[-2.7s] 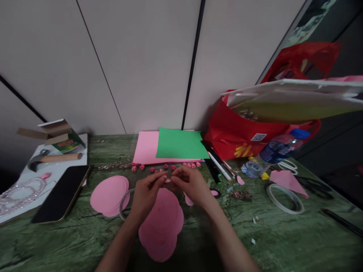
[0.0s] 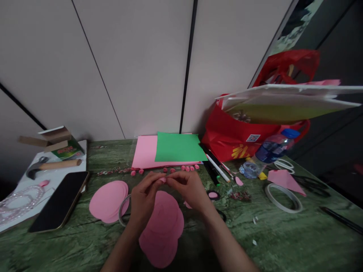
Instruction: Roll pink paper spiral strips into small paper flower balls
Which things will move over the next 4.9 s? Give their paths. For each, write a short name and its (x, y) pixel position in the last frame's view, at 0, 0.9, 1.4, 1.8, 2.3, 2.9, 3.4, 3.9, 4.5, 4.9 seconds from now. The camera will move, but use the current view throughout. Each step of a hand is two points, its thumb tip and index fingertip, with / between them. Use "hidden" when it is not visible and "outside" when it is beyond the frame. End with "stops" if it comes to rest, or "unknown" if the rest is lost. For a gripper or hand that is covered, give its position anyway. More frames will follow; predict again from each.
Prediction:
left hand: (162, 180)/(166, 176) (158, 175)/(159, 171) (160, 177)/(162, 173) (161, 178)/(163, 174) (163, 179)/(164, 172) (165, 182)/(166, 178) (163, 180)/(162, 175) (167, 185)/(167, 182) stops
right hand: (165, 180)/(163, 181) (191, 176)/(190, 176) (170, 180)/(165, 178) (169, 182)/(166, 183) (168, 183)/(165, 185) (169, 181)/(166, 183) (165, 184)/(158, 184) (170, 187)/(165, 185) (173, 185)/(164, 185) (175, 184)/(164, 184)

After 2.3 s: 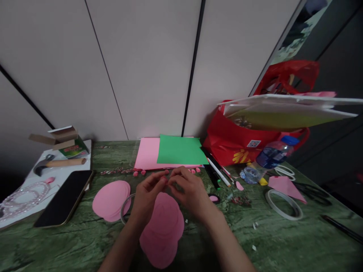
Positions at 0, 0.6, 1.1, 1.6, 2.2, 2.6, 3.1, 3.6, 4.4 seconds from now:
small pink paper flower ball: (167, 181) (169, 182) (165, 179) (167, 184) (167, 184) (167, 184) (167, 183) (168, 184) (149, 184)
left hand: (166, 180)/(167, 173) (168, 183)/(169, 179) (166, 181)/(165, 176) (170, 186)/(170, 183) (169, 183)/(170, 183) (167, 182)/(169, 183) (165, 178)/(170, 182) (163, 178)/(167, 180) (130, 171)/(131, 168)
right hand: (171, 184)/(168, 186) (171, 182)/(169, 184) (168, 185)/(161, 184) (172, 188)/(168, 186) (176, 186)/(167, 185) (177, 185)/(167, 185) (170, 189)/(165, 174) (170, 187)/(165, 177) (156, 173)/(155, 167)

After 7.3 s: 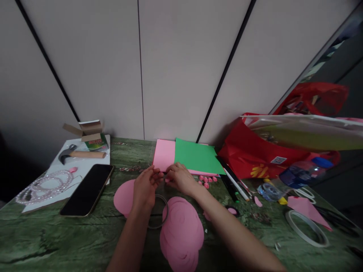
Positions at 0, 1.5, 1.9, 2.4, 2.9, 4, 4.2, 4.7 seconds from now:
small pink paper flower ball: (167, 181) (175, 181) stops
small pink paper flower ball: hidden (194, 184) (194, 184) (194, 184) (194, 184) (191, 175) stops

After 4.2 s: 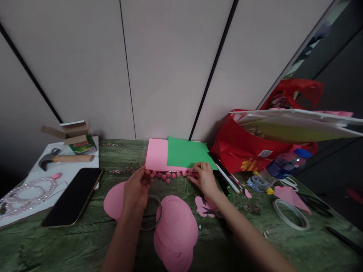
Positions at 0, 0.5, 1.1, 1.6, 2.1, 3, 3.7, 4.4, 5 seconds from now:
small pink paper flower ball: hidden (191, 178) (200, 181) stops
right hand: (189, 177)/(190, 173) (192, 176)/(191, 178) (206, 178)/(204, 174) (197, 181)/(197, 175) (198, 176)/(195, 176) (198, 175)/(196, 174) (205, 176)/(202, 174) stops

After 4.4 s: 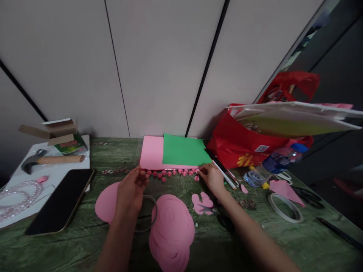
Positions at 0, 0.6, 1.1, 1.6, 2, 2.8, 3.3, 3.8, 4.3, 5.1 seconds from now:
left hand: (140, 171)/(141, 168) (140, 171)/(141, 168) (140, 171)/(141, 168) (140, 171)/(141, 167) (139, 171)/(140, 168) (142, 170)/(142, 167) (165, 175)/(163, 176) (167, 186)/(171, 184) (169, 194)/(174, 191) (172, 212)/(174, 205)
right hand: (199, 171)/(200, 170) (200, 171)/(199, 172) (205, 172)/(203, 170) (205, 174)/(203, 173) (201, 176)/(200, 178) (204, 178)/(204, 178) (183, 218)/(178, 200) unknown

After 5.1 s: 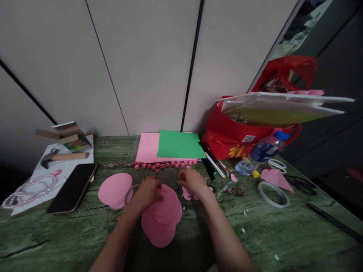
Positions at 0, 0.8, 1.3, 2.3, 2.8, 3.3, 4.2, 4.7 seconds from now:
pink paper spiral strip: (163, 202) (157, 192) (155, 185) (159, 176) (162, 172) (162, 170) (170, 185) (174, 183)
thin roll of tape: (134, 197) (134, 197) (134, 197) (134, 197) (138, 201) (110, 238) stops
left hand: (161, 198)/(162, 192) (163, 176)/(161, 179) (160, 170)/(157, 172) (147, 173)/(152, 173) (141, 186)/(148, 189) (140, 193)/(142, 197) (162, 175)/(162, 170) (163, 176)/(162, 180)
right hand: (180, 184)/(179, 179) (176, 185)/(175, 180) (168, 181)/(165, 185) (166, 175)/(168, 179) (171, 171)/(171, 174) (173, 170)/(171, 172) (170, 172)/(166, 169) (173, 166)/(171, 166)

